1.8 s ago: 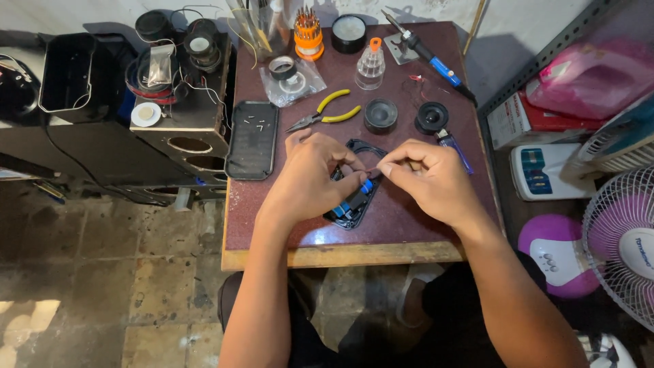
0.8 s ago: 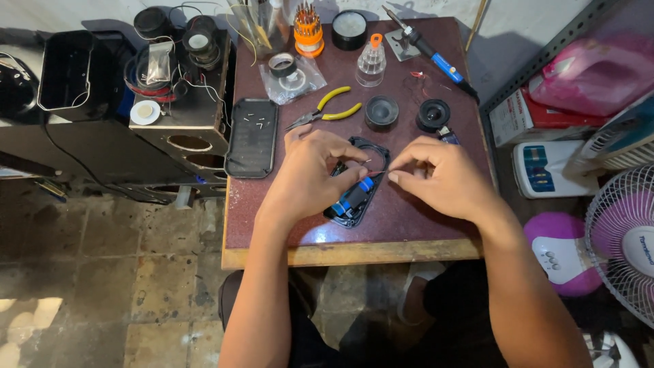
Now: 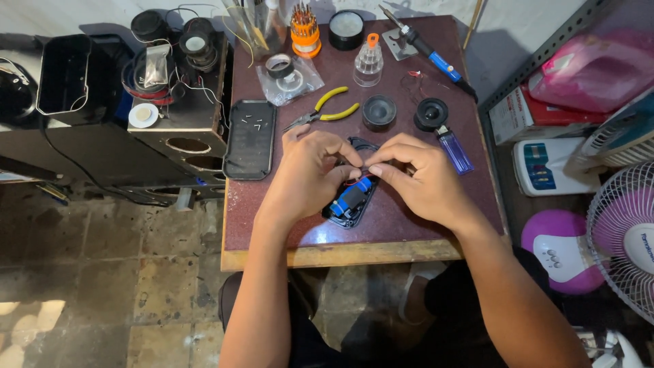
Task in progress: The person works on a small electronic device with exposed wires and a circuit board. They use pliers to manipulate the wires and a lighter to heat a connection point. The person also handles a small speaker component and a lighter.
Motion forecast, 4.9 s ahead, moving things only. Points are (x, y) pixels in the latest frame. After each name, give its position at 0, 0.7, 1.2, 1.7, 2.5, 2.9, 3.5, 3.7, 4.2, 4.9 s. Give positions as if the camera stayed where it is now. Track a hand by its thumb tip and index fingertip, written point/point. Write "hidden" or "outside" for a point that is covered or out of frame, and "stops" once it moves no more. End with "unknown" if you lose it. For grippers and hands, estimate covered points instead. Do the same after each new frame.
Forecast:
left hand: (356, 177)/(359, 168) (358, 177)/(361, 164) (359, 177)/(362, 165) (358, 176)/(363, 164) (365, 169)/(362, 169) (363, 167)/(360, 170) stops
right hand: (373, 166)/(365, 163) (374, 167)/(369, 165) (370, 166)/(364, 167) (372, 168)/(368, 169) (375, 166)/(374, 165) (374, 169)/(374, 167) (418, 153)/(419, 160) (406, 160)/(401, 147) (371, 158)/(368, 158) (369, 159)/(366, 155)

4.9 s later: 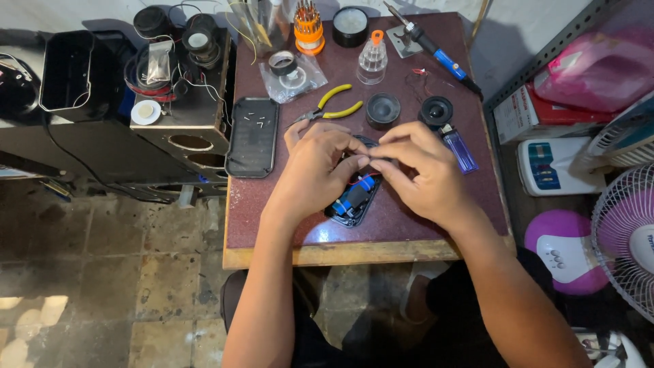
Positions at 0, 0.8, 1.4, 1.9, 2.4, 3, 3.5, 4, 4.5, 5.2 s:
purple lighter: (459, 149) hidden hidden (460, 135) (433, 136) (247, 127) (44, 163) outside (43, 124) (59, 117)
left hand: (365, 161)/(366, 157) (361, 160)/(360, 153) (360, 159)/(359, 153) (360, 160)/(359, 153) (377, 152)/(381, 129) (264, 138)/(266, 106) (66, 167)/(45, 151) (17, 133)/(30, 129) (64, 128)/(40, 114) (60, 150)/(9, 114)
right hand: (373, 157)/(370, 153) (432, 130)/(450, 106) (432, 134)/(454, 98) (450, 137)/(455, 126) (452, 114)/(462, 100) (425, 130)/(426, 113) (410, 142)/(407, 127) (397, 164)/(392, 149) (387, 174)/(380, 162) (389, 164)/(384, 157)

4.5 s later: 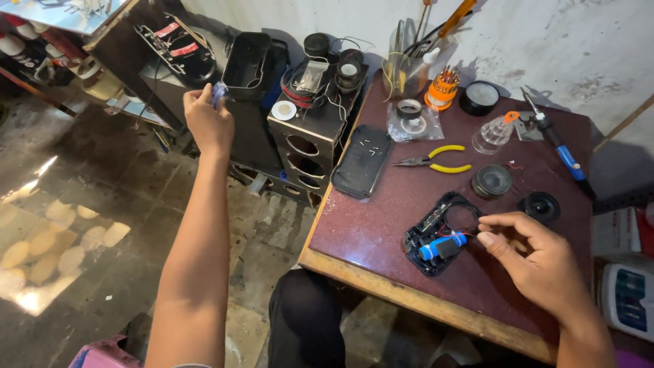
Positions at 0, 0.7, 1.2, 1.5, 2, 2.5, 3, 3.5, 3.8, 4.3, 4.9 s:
purple lighter: (218, 94) (238, 94) stops
open black device housing with blue battery and wires: (443, 233) (443, 233) (443, 233) (443, 233) (450, 232) (468, 234) stops
round grey speaker driver: (492, 181) (492, 181) (492, 181) (492, 181) (492, 181) (492, 181) (499, 174) (518, 194) (516, 204) stops
left hand: (219, 100)/(208, 84) (213, 115)/(196, 79) (370, 169)/(384, 144) (456, 305)/(417, 211) (423, 277)/(405, 197) (408, 167)/(422, 108) (415, 150)/(414, 116) (494, 193)/(494, 179) (496, 193)/(496, 190) (496, 195)/(497, 193) (495, 194)/(499, 188)
right hand: (484, 238)/(480, 225) (494, 231)/(491, 223) (489, 247)/(484, 218) (487, 240)/(486, 205) (489, 230)/(488, 226) (511, 212)/(528, 185) (483, 188)/(502, 152) (502, 204)/(560, 157) (500, 215)/(563, 165) (499, 222)/(566, 168) (504, 219)/(558, 170)

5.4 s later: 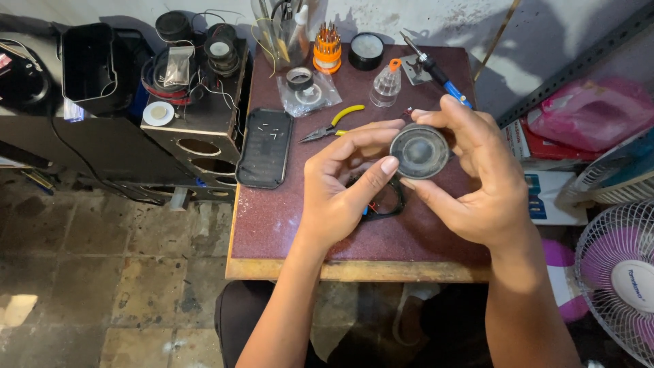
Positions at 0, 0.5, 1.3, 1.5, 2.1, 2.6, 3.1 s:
round grey speaker driver: (419, 152) (410, 159) (405, 161) (405, 161) (405, 161) (391, 143) (273, 148)
left hand: (395, 165)/(397, 137) (394, 163)/(391, 144) (392, 161)/(387, 145) (393, 161)/(388, 144) (382, 154)/(385, 148) (366, 139)/(384, 115) (239, 120)/(288, 125)
right hand: (407, 177)/(449, 100) (401, 179)/(431, 114) (397, 175)/(421, 119) (398, 176)/(421, 118) (399, 181)/(423, 115) (379, 167)/(399, 112) (456, 129)/(462, 108)

